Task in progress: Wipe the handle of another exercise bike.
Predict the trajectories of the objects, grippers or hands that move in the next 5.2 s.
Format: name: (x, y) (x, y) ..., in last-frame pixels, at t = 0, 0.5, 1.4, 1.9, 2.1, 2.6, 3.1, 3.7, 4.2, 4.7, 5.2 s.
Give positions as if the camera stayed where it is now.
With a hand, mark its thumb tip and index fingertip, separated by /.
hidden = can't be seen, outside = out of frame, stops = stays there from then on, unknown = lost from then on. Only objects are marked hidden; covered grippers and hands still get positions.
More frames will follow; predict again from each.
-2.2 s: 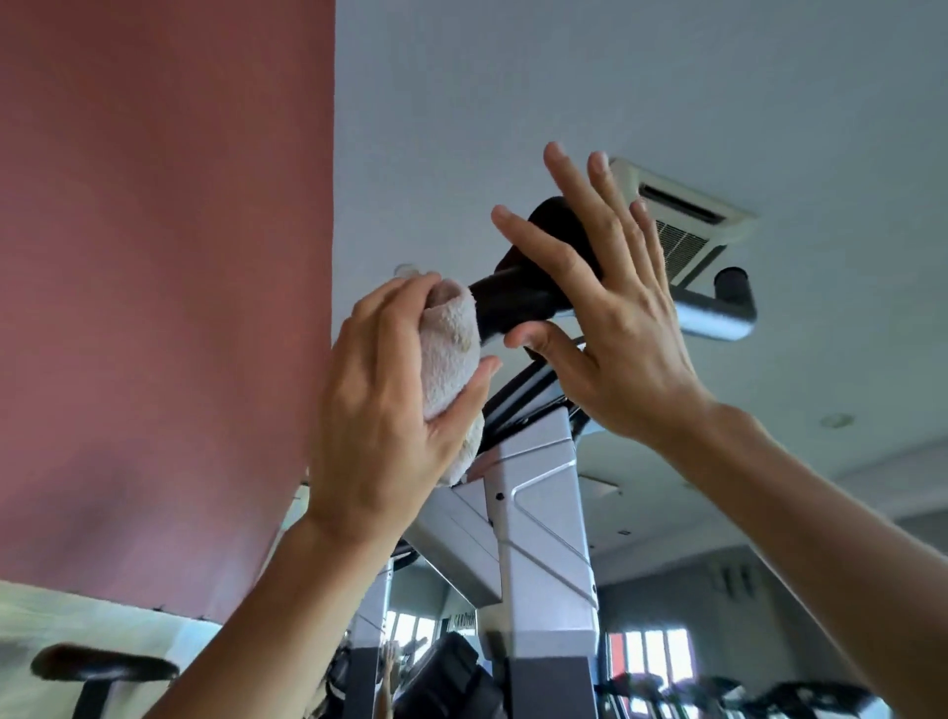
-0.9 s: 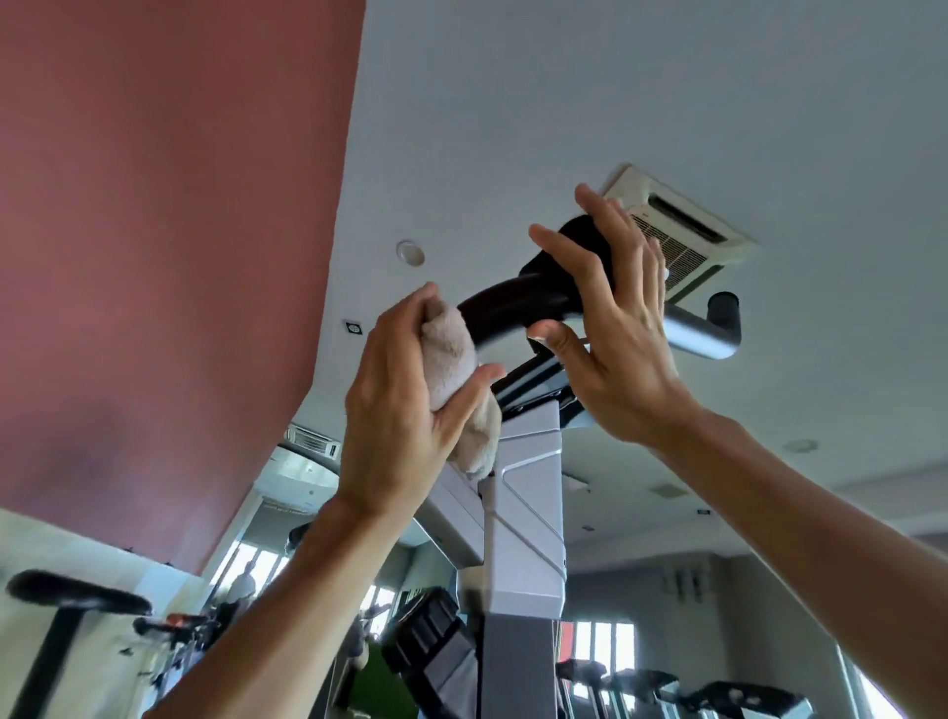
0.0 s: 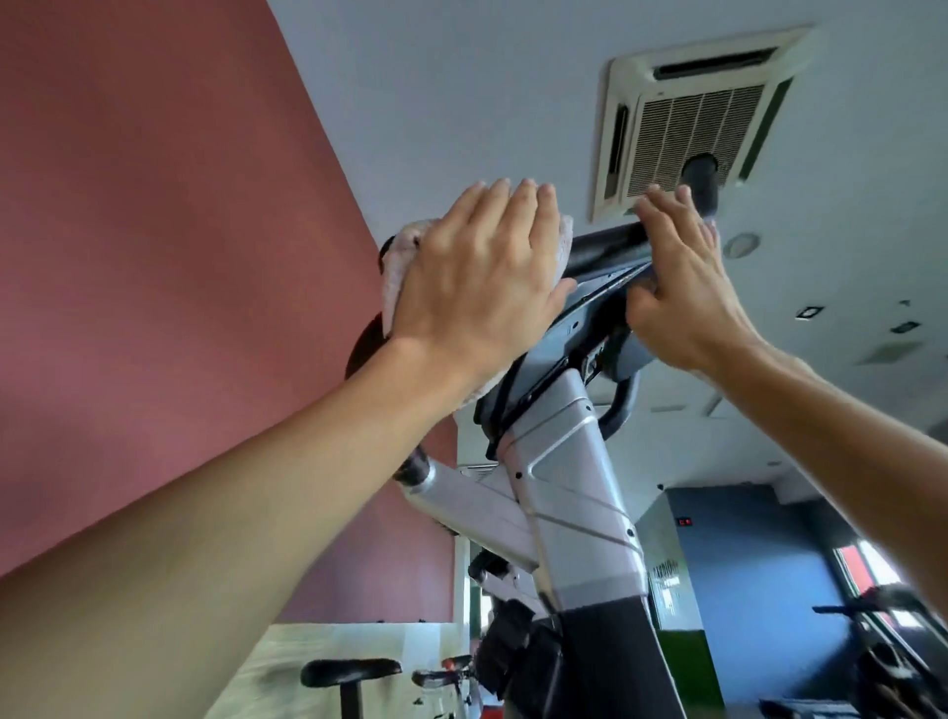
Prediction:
pale pink cleaning cloth: (467, 289) (523, 273) (575, 271) (595, 211) (615, 162) (683, 211) (660, 232) (615, 246) (637, 236) stops
left hand: (552, 262)/(522, 182) (602, 262)/(571, 218) (611, 258)/(590, 213) (627, 190)/(591, 229) (642, 137)/(609, 174) (689, 176)/(656, 224) (689, 198)/(637, 240) (636, 220)/(592, 260) (672, 204)/(624, 243) (680, 206)/(633, 241) (692, 199)/(643, 239)
right hand: (645, 293)/(648, 195) (693, 291)/(663, 200) (642, 269)/(635, 227) (642, 262)/(630, 247) (701, 221)/(662, 204) (755, 193)/(699, 184) (754, 205)/(679, 198) (760, 210)/(680, 212) (761, 204)/(679, 209) (728, 196)/(677, 211) (725, 205)/(676, 209)

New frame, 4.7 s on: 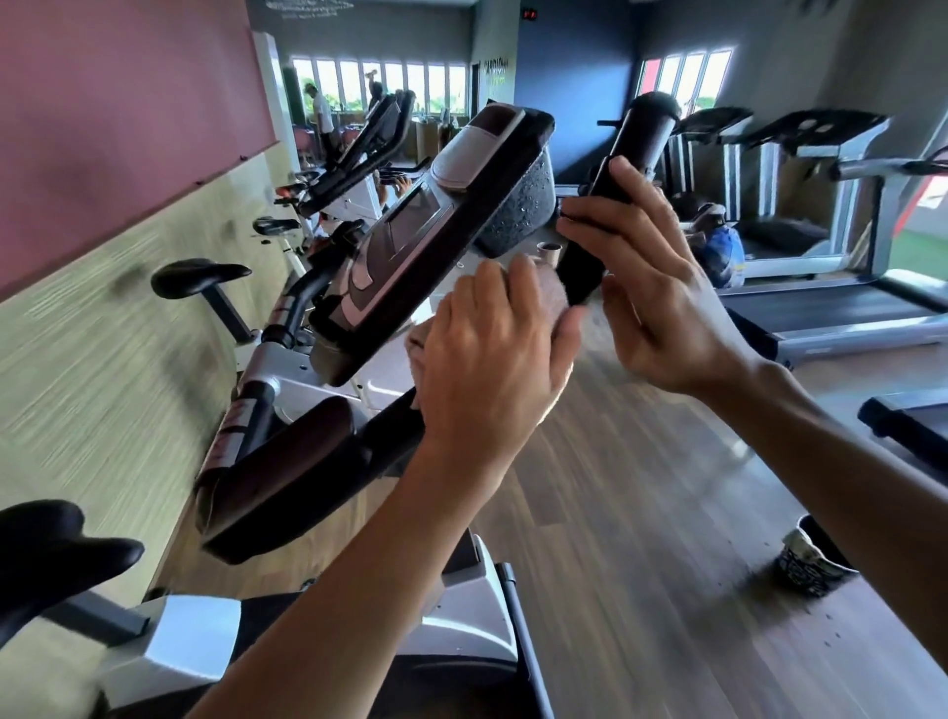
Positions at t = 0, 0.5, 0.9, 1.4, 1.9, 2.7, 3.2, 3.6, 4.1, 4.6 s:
pale pink cleaning cloth: (511, 326) (505, 327) (429, 365) (379, 420) (288, 467) (278, 477) (275, 480) (303, 480) (126, 524) (194, 539)
left hand: (563, 299)/(502, 282) (578, 298)/(513, 289) (484, 286)/(426, 289) (393, 411)/(415, 348) (343, 450)/(354, 362) (307, 489)/(316, 393) (300, 493)/(322, 390) (334, 457)/(358, 370) (143, 539)/(154, 454) (182, 533)/(248, 447)
right hand: (626, 269)/(576, 224) (615, 281)/(574, 228) (589, 284)/(557, 239) (484, 337)/(461, 305) (468, 421)/(457, 339) (451, 461)/(453, 346) (462, 479)/(444, 354) (452, 481)/(440, 360) (373, 485)/(378, 410) (263, 422)/(309, 380)

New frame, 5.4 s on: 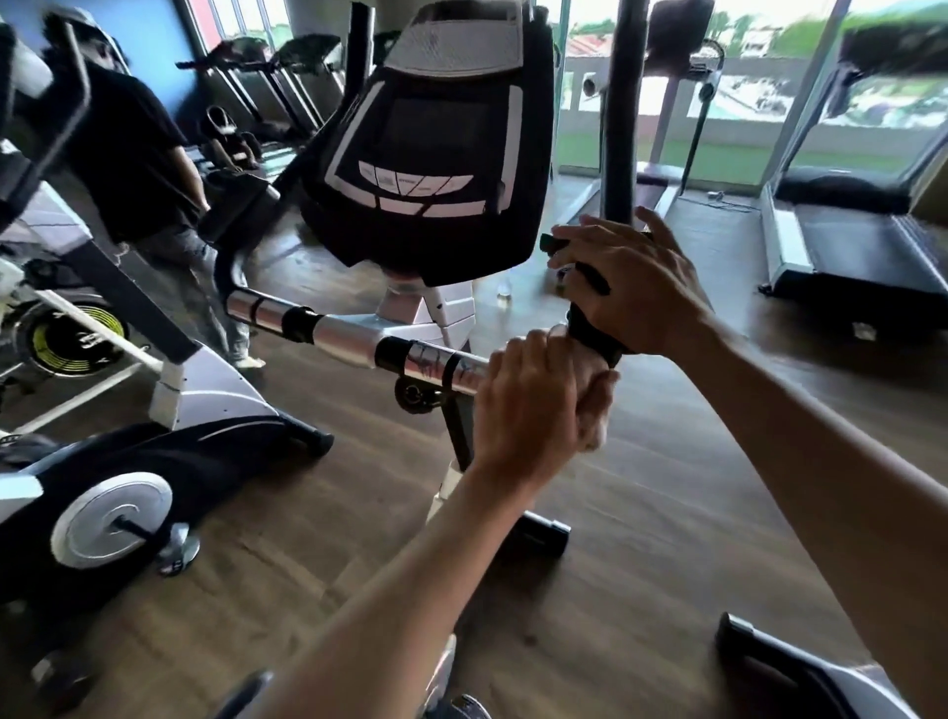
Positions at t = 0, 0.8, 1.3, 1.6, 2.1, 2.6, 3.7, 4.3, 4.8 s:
pale pink cleaning cloth: (570, 385) (562, 401) (555, 400) (561, 396) (559, 405) (463, 394) (434, 387) (413, 380) (369, 369)
left hand: (602, 370)/(551, 345) (574, 362)/(546, 354) (571, 375)/(550, 358) (570, 366)/(545, 358) (575, 364)/(545, 364) (461, 345)/(469, 342) (432, 345)/(439, 340) (416, 334)/(422, 329) (354, 308)/(367, 305)
right hand: (567, 270)/(550, 266) (568, 274)/(572, 220) (573, 277)/(570, 228) (573, 279)/(568, 230) (577, 275)/(568, 234) (516, 364)/(514, 342) (484, 365)/(505, 364) (488, 383)/(499, 353) (482, 383)/(495, 358)

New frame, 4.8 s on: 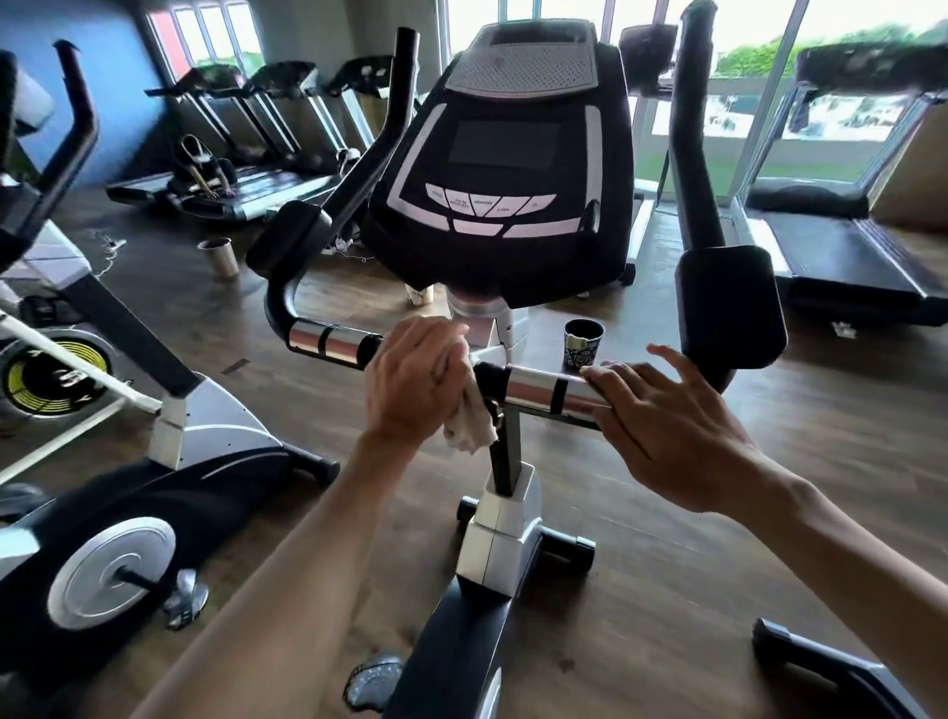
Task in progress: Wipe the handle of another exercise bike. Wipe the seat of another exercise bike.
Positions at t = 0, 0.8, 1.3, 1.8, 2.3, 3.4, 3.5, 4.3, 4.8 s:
pale pink cleaning cloth: (459, 396) (544, 403) (554, 399) (492, 548) outside outside outside outside outside
left hand: (445, 333)/(450, 329) (557, 349)/(545, 355) (553, 337)/(536, 365) (462, 525)/(448, 466) outside outside outside outside outside
right hand: (601, 405)/(595, 377) (599, 404)/(592, 377) (593, 407)/(580, 362) (519, 563)/(483, 550) outside outside outside outside outside

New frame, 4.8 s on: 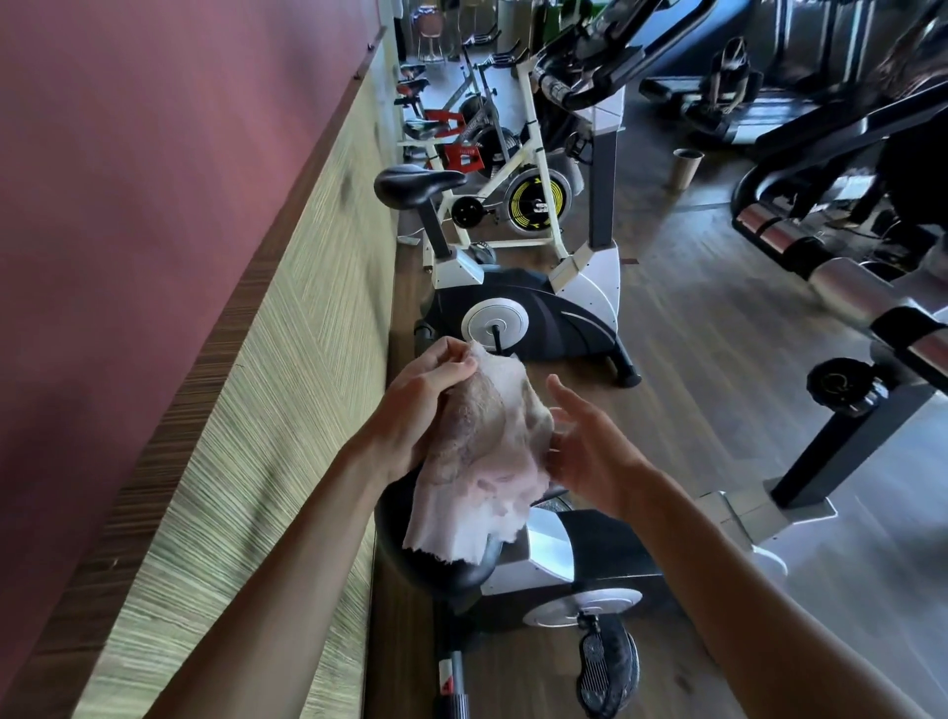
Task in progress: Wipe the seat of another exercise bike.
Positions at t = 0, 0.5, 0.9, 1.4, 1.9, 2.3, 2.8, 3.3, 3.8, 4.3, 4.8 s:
pale pink cleaning cloth: (478, 449) (483, 436) (476, 430) (503, 423) (506, 437) (515, 455) (496, 454) (474, 460) (460, 495) (444, 465) (471, 482)
left hand: (477, 365)/(481, 371) (474, 354)/(481, 357) (444, 383)/(441, 389) (448, 411)/(432, 409) (459, 418)/(457, 436) (543, 453)/(523, 425) (468, 431)/(481, 408) (481, 443)/(481, 408) (441, 469)/(418, 465) (386, 447)/(374, 437) (371, 448)/(371, 443)
right hand: (537, 385)/(512, 423) (541, 377)/(494, 420) (541, 400)/(572, 366) (553, 437)/(540, 347) (541, 388)/(550, 387) (524, 404)/(539, 426) (508, 419)/(497, 405) (471, 421)/(473, 425) (480, 450)/(479, 427) (423, 440)/(449, 400) (456, 462)/(468, 417)

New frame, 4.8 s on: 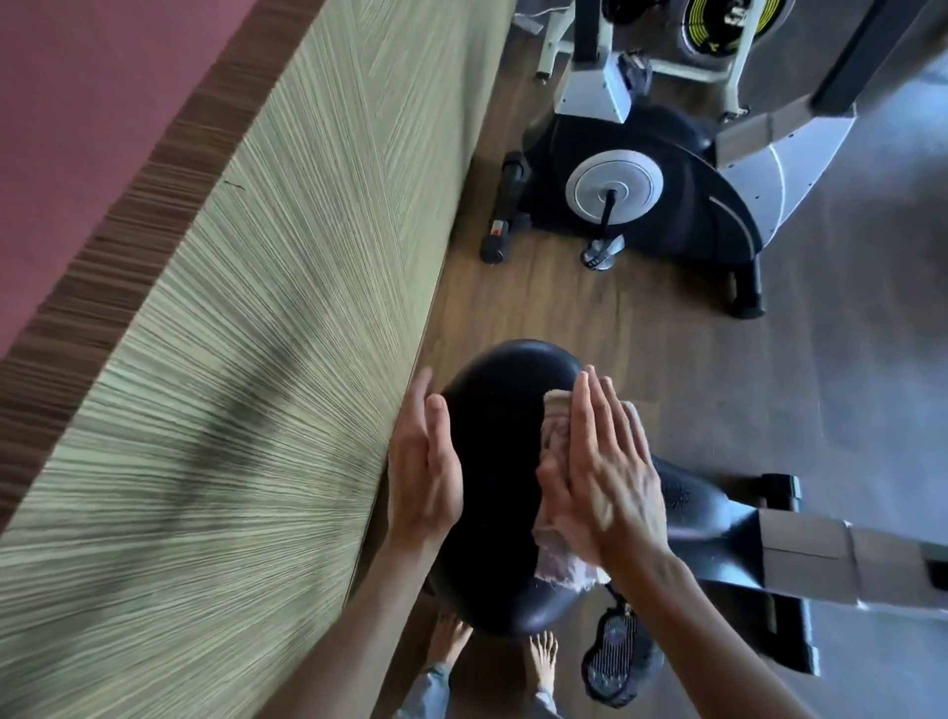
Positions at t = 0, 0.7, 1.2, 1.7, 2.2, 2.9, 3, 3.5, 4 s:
pale pink cleaning cloth: (570, 489) (570, 443) (530, 473) (460, 503) (478, 469) (474, 493) (471, 484) (472, 482) (461, 500)
left hand: (432, 395)/(430, 366) (399, 409)/(404, 386) (342, 469)/(359, 447) (316, 479)/(355, 462) (476, 420)/(406, 396) (487, 452)/(418, 418) (489, 445)/(420, 408) (488, 442)/(429, 395) (468, 457)/(405, 416)
right hand: (557, 452)/(593, 379) (552, 406)/(565, 339) (499, 465)/(468, 401) (407, 509)/(389, 490) (536, 456)/(516, 400) stops

